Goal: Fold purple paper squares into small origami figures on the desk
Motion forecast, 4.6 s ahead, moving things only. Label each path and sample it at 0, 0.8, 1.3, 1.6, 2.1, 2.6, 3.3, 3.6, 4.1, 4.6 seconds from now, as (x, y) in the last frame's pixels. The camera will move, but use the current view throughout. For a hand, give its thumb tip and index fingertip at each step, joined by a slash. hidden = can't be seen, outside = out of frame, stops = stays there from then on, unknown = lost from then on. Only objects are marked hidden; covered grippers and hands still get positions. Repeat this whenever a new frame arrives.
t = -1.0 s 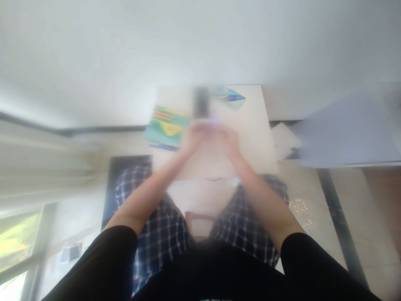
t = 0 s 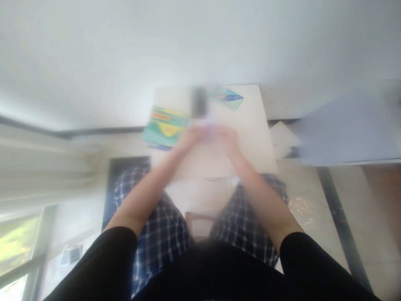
folded purple origami paper: (209, 126) (214, 133) (212, 134) (210, 130) (207, 132) (207, 136) (203, 131) (201, 135) (201, 131) (200, 125)
left hand: (210, 132)/(208, 132) (204, 137)/(206, 134) (203, 135)/(205, 134) (201, 132)/(203, 128) (206, 134)/(206, 133) (207, 132)/(204, 137) (208, 130)/(205, 134) (202, 123)/(202, 132) (203, 123)/(202, 128) (206, 131)/(204, 134)
right hand: (211, 132)/(211, 129) (216, 134)/(213, 132) (215, 134)/(213, 132) (212, 134)/(210, 131) (207, 136)/(207, 133) (205, 138)/(206, 141) (202, 145)/(199, 143) (201, 148)/(199, 143) (201, 146)/(202, 145) (203, 145)/(204, 145)

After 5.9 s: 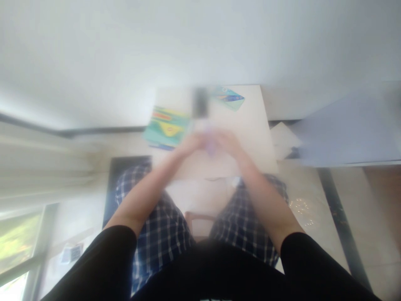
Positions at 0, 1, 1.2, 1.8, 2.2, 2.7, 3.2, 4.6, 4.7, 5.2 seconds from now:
folded purple origami paper: (210, 140) (209, 128) (212, 127) (207, 128) (202, 125) (204, 135) (201, 140) (209, 135) stops
left hand: (210, 137)/(210, 138) (210, 135)/(214, 133) (211, 136)/(214, 132) (197, 122)/(191, 119) (204, 124)/(201, 124) (203, 132)/(202, 135) (201, 141)/(202, 135) (212, 138)/(212, 137) (211, 138)/(212, 137) (211, 135)/(211, 138)
right hand: (209, 132)/(208, 135) (216, 127)/(210, 130) (212, 132)/(209, 129) (210, 139)/(210, 127) (205, 140)/(204, 129) (209, 138)/(205, 136) (207, 144)/(204, 139) (208, 135)/(211, 131) (209, 135)/(210, 133) (210, 131)/(209, 136)

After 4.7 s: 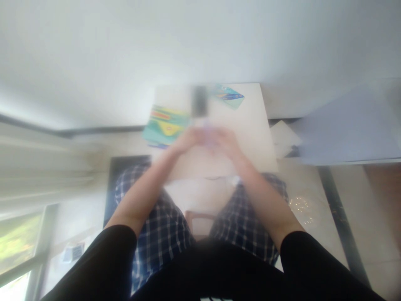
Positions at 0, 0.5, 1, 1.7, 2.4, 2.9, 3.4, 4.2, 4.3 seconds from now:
folded purple origami paper: (209, 135) (210, 136) (206, 130) (203, 125) (204, 126) (208, 125) (208, 130) (208, 127) (211, 128)
left hand: (211, 137)/(211, 136) (211, 134)/(211, 137) (210, 132)/(208, 131) (209, 130)/(208, 133) (208, 133)/(206, 131) (215, 133)/(214, 130) (212, 132)/(209, 133) (206, 129)/(204, 125) (206, 127)/(206, 128)
right hand: (208, 134)/(210, 132) (210, 130)/(209, 135) (210, 130)/(207, 139) (211, 133)/(207, 132) (208, 132)/(209, 135) (211, 130)/(217, 121) (211, 131)/(212, 131) stops

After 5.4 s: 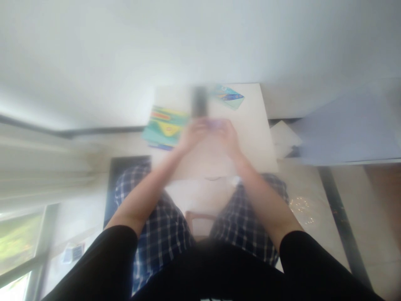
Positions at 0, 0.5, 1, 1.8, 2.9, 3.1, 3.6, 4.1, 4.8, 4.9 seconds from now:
folded purple origami paper: (213, 125) (209, 124) (210, 125) (211, 127) (210, 135) (205, 131) (204, 132) (209, 127) stops
left hand: (207, 132)/(207, 121) (208, 133)/(208, 125) (207, 131)/(208, 128) (208, 133)/(208, 130) (208, 132)/(206, 132) (204, 131)/(203, 133) (202, 130)/(203, 132) (209, 133)/(208, 128) (205, 130)/(202, 123) (206, 130)/(202, 122)
right hand: (211, 130)/(214, 122) (208, 132)/(210, 124) (212, 131)/(213, 129) (209, 133)/(211, 130) (209, 135)/(208, 137) (203, 139)/(205, 142) (201, 141)/(203, 144) (210, 127)/(207, 135) (209, 128)/(206, 126) (209, 128)/(206, 124)

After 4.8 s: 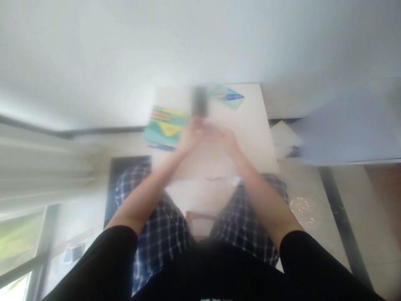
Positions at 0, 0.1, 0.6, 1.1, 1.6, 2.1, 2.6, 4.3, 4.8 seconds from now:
left hand: (205, 130)/(202, 123) (206, 130)/(202, 122) (204, 128)/(204, 124) (204, 135)/(206, 130) (204, 133)/(205, 129) (203, 134)/(207, 132) (206, 126)/(207, 127) unknown
right hand: (209, 129)/(206, 126) (209, 129)/(206, 125) (211, 127)/(207, 125) (210, 129)/(208, 126) (213, 127)/(210, 126) (211, 135)/(209, 131) (214, 128)/(219, 129) (215, 125)/(216, 128) (213, 128)/(215, 132)

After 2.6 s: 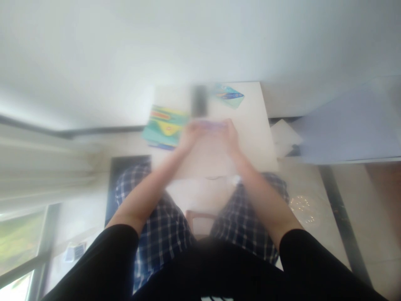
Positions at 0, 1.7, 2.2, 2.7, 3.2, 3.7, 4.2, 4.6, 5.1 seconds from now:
right hand: (214, 127)/(219, 128) (215, 124)/(216, 127) (213, 127)/(215, 131) (216, 124)/(219, 130) (215, 125)/(221, 128) (218, 125)/(227, 126) (216, 125)/(226, 126) (222, 130)/(230, 130) (217, 127)/(226, 134)

